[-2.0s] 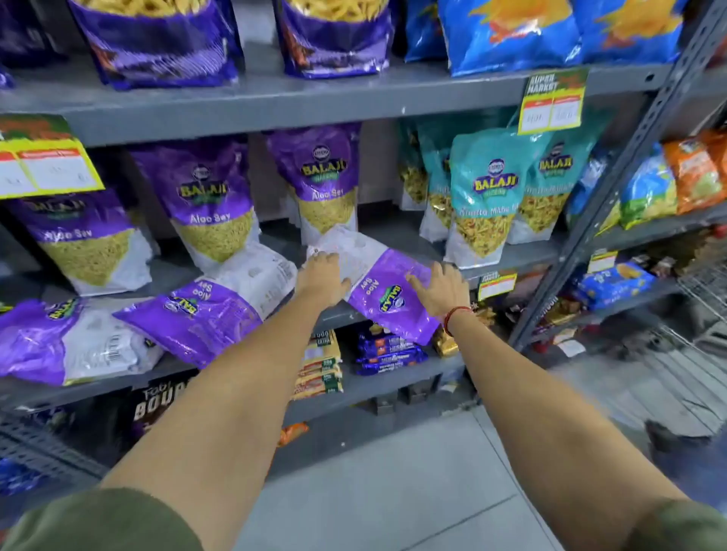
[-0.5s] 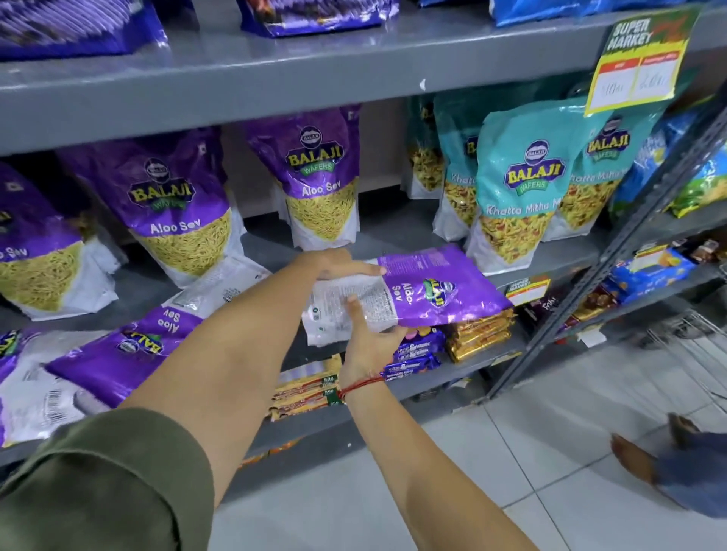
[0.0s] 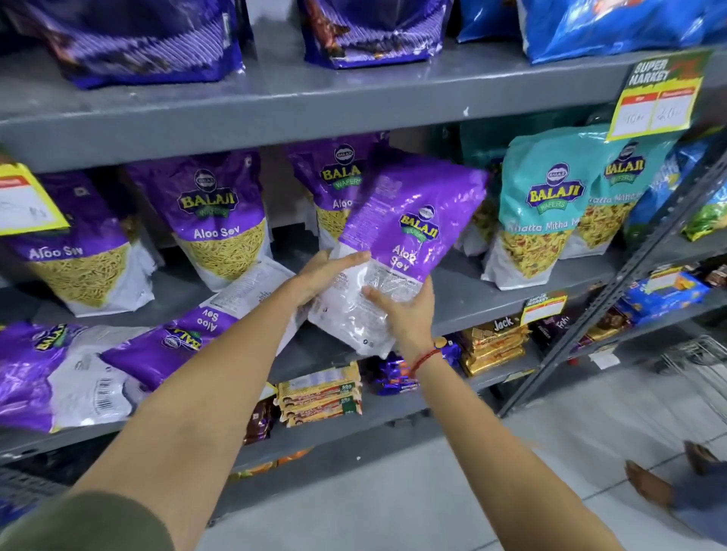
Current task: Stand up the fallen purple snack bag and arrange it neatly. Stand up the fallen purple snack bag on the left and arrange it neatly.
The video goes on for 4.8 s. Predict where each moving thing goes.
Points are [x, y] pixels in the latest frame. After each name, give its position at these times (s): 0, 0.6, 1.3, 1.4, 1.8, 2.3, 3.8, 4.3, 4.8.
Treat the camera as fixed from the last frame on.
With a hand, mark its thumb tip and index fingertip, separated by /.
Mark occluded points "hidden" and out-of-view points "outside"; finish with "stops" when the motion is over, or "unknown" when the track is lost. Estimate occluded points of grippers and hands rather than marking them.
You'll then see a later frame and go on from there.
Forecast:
purple Balaji Aloo Sev snack bag: [395, 252] [376, 229] [378, 228] [385, 233] [386, 228] [382, 218] [394, 223] stops
purple Balaji Aloo Sev snack bag: [199, 329] [199, 329] [199, 329] [199, 329] [199, 329] [199, 329] [225, 345] [198, 342] [206, 289]
left hand: [373, 250]/[355, 250] [349, 206]/[335, 203] [402, 327]/[371, 297] [429, 331]/[375, 290] [395, 300]/[364, 272] [367, 297]/[345, 276] [289, 311]/[283, 333] [275, 314]/[264, 322] [230, 320]/[219, 306]
right hand: [363, 288]/[398, 264] [408, 217]/[412, 205] [402, 249]/[396, 249] [399, 257]/[394, 257] [405, 282]/[397, 272] [388, 283]/[400, 253] [235, 279]/[250, 262] [242, 277]/[283, 279] [247, 296]/[238, 276]

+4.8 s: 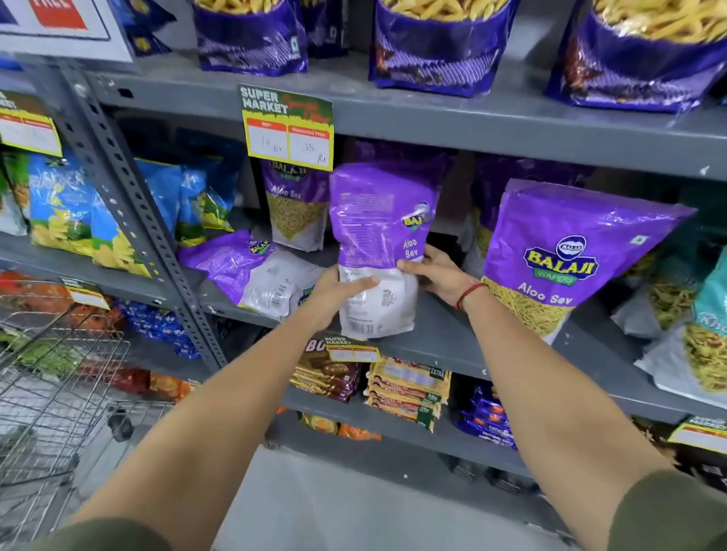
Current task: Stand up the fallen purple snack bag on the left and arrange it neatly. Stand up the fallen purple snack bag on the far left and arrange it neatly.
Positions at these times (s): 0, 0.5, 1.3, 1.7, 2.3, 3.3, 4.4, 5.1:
purple Balaji Aloo Sev snack bag: [381, 248] [383, 233] [389, 236] [391, 239] [379, 229] [385, 228] [390, 237] [390, 237]
left hand: [379, 282]/[374, 269] [352, 196]/[346, 206] [385, 314]/[369, 295] [391, 307]/[369, 271] [353, 285]/[355, 263] [359, 282]/[351, 270] [327, 272]/[322, 269] [268, 265]/[272, 285]
right hand: [396, 270]/[396, 252] [408, 234]/[413, 224] [436, 252]/[405, 258] [418, 281]/[396, 291] [392, 261]/[413, 243] [404, 270]/[404, 254] [395, 307]/[401, 318] [282, 240]/[308, 258]

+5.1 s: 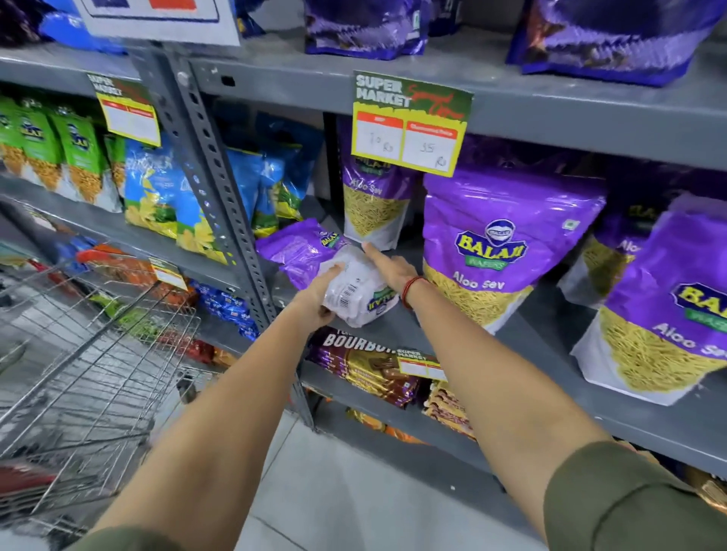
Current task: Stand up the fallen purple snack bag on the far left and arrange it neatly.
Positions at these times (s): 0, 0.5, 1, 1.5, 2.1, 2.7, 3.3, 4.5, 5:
purple Balaji Aloo Sev snack bag: [332, 270] [324, 276] [323, 234] [330, 220] [333, 208] [329, 220] [338, 209] [331, 217] [332, 216]
left hand: [344, 266]/[345, 286] [329, 263]/[343, 279] [319, 257]/[315, 244] [297, 171]/[300, 168] [296, 185]/[292, 183] [354, 282]/[338, 259] [329, 274]/[316, 249] [326, 285]/[318, 260] [327, 287]/[321, 274]
right hand: [363, 241]/[384, 260] [347, 236]/[361, 256] [335, 257]/[341, 241] [361, 200]/[366, 194] [350, 195]/[360, 191] [333, 241]/[338, 251] [350, 262]/[377, 230] [337, 272]/[358, 265] [344, 291]/[360, 293]

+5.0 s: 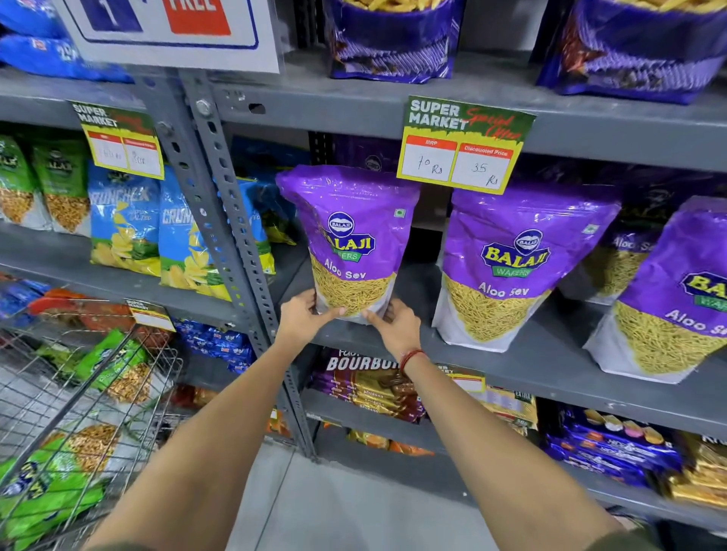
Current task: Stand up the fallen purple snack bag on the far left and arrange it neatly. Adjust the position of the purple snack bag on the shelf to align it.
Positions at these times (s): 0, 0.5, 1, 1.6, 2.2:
purple Balaji Aloo Sev snack bag: [513, 264] [513, 264] [508, 265] [494, 261] [494, 261]
left hand: [344, 311]/[333, 298] [387, 329]/[369, 324] [469, 333]/[445, 301] [542, 360]/[526, 350] [642, 368]/[612, 327]
right hand: [362, 313]/[376, 313] [412, 323]/[419, 324] [496, 323]/[513, 309] [592, 344]/[608, 350] [686, 341]/[690, 335]

